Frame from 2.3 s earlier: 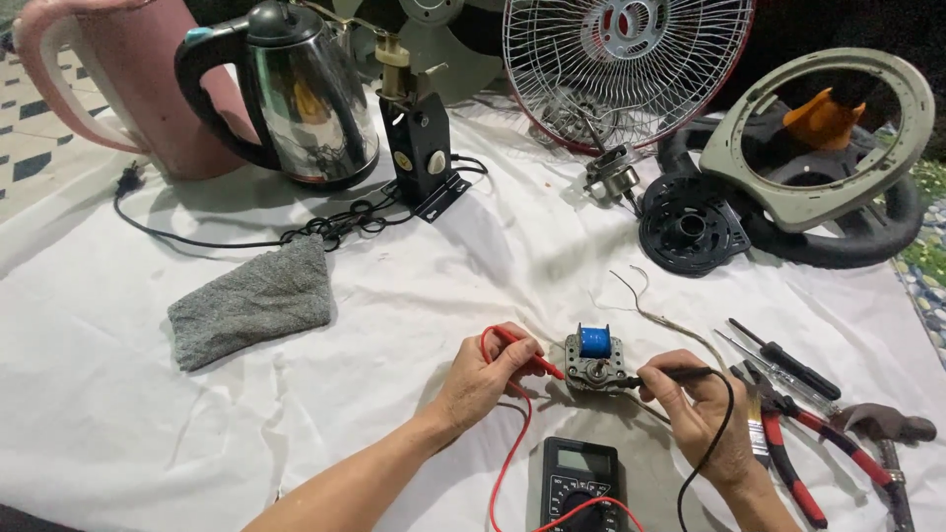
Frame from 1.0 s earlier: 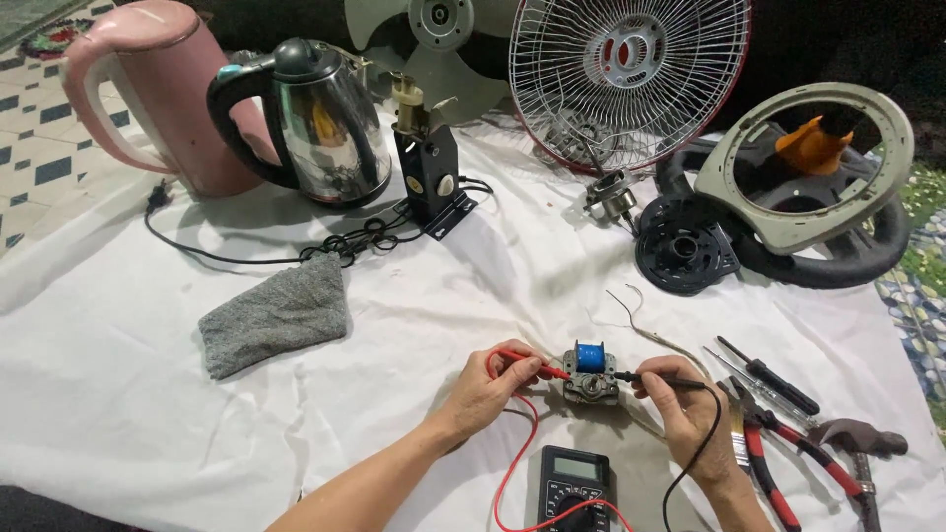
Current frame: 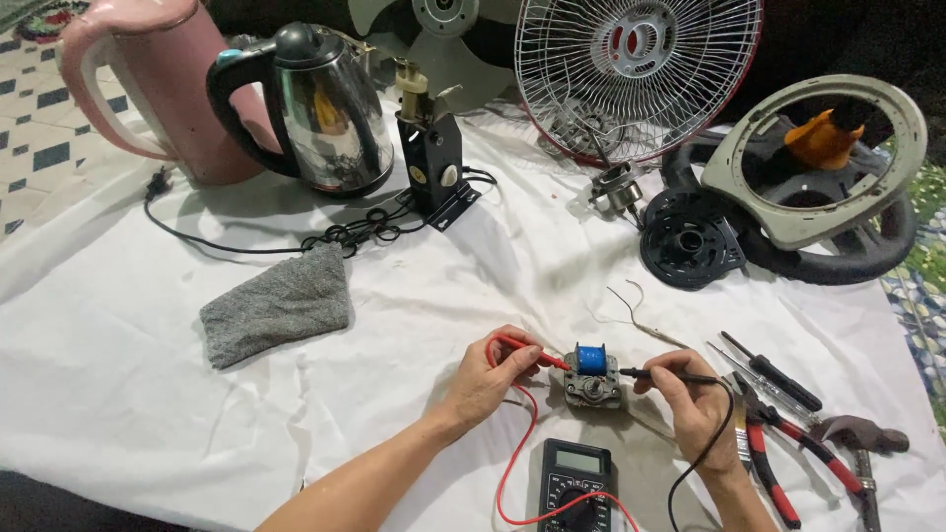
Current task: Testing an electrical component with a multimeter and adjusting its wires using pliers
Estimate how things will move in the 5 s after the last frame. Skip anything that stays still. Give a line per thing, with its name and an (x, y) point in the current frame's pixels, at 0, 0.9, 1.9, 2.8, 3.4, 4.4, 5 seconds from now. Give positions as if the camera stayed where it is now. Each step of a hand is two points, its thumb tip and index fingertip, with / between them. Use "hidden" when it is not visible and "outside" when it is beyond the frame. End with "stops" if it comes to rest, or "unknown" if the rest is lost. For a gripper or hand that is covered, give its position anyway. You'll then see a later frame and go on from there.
right hand: (656, 367)/(647, 371) (649, 366)/(644, 368) (645, 378)/(643, 371) (651, 363)/(656, 374) (650, 361)/(650, 370) (638, 368)/(639, 377) (637, 370)/(638, 382)

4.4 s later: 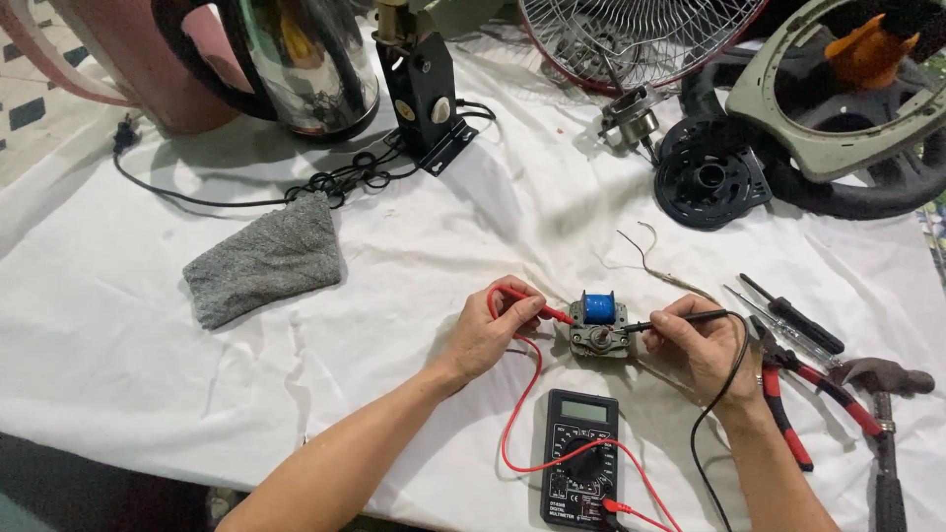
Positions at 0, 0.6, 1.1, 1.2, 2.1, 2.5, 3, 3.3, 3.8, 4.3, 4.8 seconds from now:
right hand: (649, 317)/(650, 326) (648, 318)/(649, 331) (647, 315)/(646, 324) (648, 314)/(647, 321) (661, 306)/(660, 304) (659, 307)/(652, 302) (661, 306)/(655, 301) (667, 303)/(655, 303) (666, 306)/(654, 312) (662, 311)/(647, 320) (663, 316)/(650, 329)

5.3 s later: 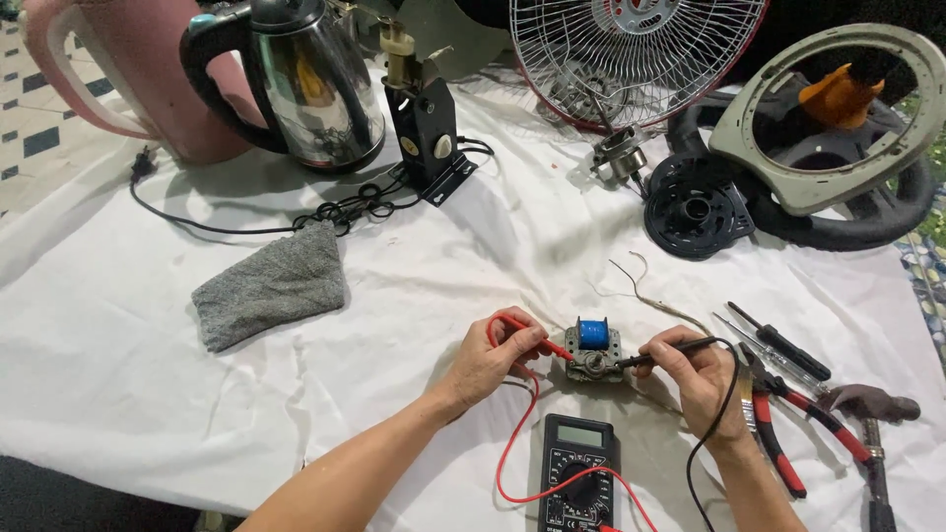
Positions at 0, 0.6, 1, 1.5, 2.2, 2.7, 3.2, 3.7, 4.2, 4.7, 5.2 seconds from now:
red multimeter probe: (540, 340) (544, 349) (545, 349) (545, 349) (541, 347) (536, 345) (542, 347) (540, 347) (541, 341) (537, 340) (493, 389)
black multimeter probe: (667, 352) (658, 358) (649, 364) (653, 362) (658, 359) (665, 357) (652, 361) (662, 358) (668, 355) (672, 349) (692, 495)
left hand: (542, 331)/(542, 340) (551, 342)/(551, 349) (551, 343)/(554, 350) (550, 341)/(549, 346) (545, 338)/(545, 346) (541, 332)/(541, 341) (546, 337)/(549, 346) (546, 338)/(547, 346) (542, 333)/(546, 335) (543, 329)/(545, 329) (474, 383)/(479, 376)
right hand: (653, 343)/(640, 357) (642, 354)/(631, 364) (633, 360)/(624, 366) (637, 356)/(624, 368) (639, 355)/(634, 364) (653, 349)/(641, 364) (633, 359)/(624, 365) (644, 353)/(637, 360) (653, 346)/(643, 356) (656, 341)/(645, 349) (667, 477)/(668, 469)

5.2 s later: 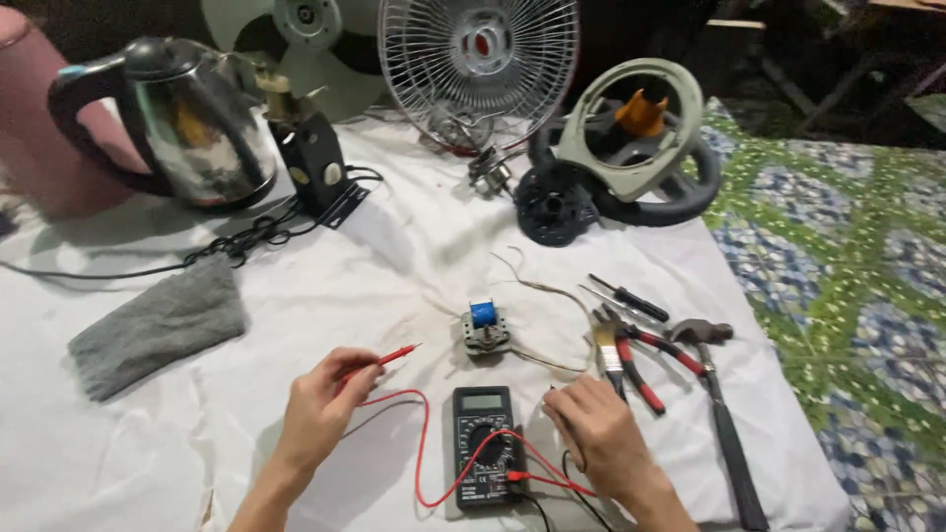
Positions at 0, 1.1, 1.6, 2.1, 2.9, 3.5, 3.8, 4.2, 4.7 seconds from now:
red multimeter probe: (381, 361) (372, 364) (359, 374) stops
black multimeter probe: (566, 418) (523, 370) stops
left hand: (372, 371)/(377, 365) (381, 391)/(369, 355) (380, 389)/(369, 354) (381, 390)/(370, 356) (453, 324)/(450, 301) stops

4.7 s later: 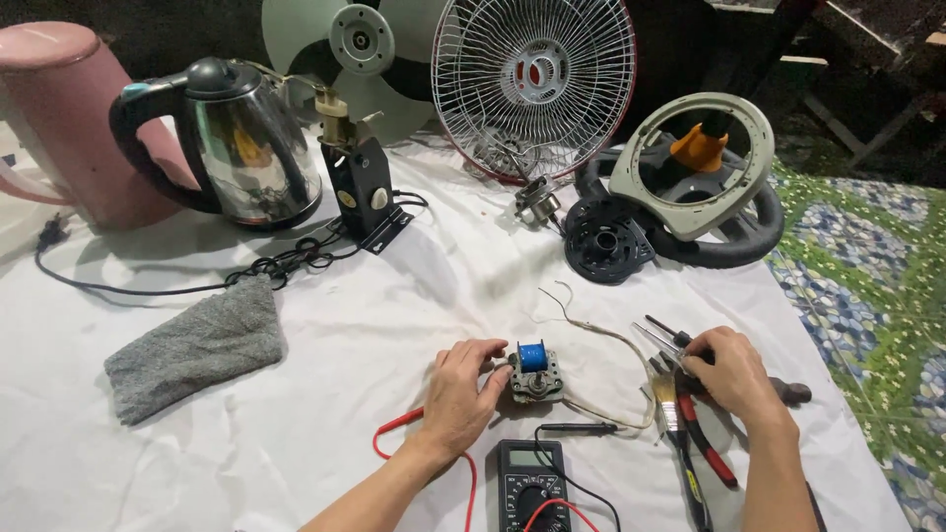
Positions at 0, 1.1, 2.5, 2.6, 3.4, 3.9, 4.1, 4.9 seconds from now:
red and black pliers: (692, 405) (692, 405) (732, 394) (661, 399) (625, 412) (606, 388) (604, 390) (586, 410)
left hand: (508, 370)/(504, 346) (506, 370)/(504, 347) (529, 384)/(513, 347) (535, 399)/(515, 347) (533, 411)/(523, 346) (516, 406)/(523, 348) (514, 404)/(522, 348) (527, 404)/(522, 345)
right hand: (690, 359)/(686, 361) (701, 348)/(702, 349) (715, 448)/(708, 411) (658, 444)/(659, 420) (635, 463)/(613, 422) (645, 432)/(610, 398) (644, 430)/(607, 397) (585, 453)/(603, 423)

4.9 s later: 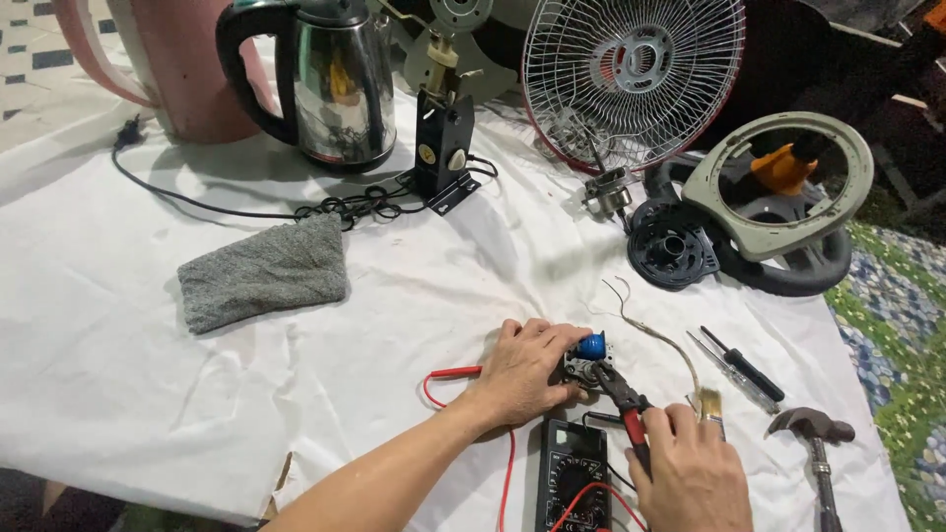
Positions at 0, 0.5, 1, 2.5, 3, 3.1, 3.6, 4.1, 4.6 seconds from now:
red and black pliers: (636, 409) (653, 383) (634, 404) (652, 371) (635, 407) (641, 398) (640, 404) (683, 414) (671, 407)
right hand: (628, 450)/(653, 425) (672, 418)/(661, 390) (628, 461)/(646, 419) (680, 397)/(668, 373) (621, 455)/(641, 427) (644, 450)/(647, 412) (638, 449)/(654, 418) (683, 456)/(668, 437) (670, 446)/(668, 421)

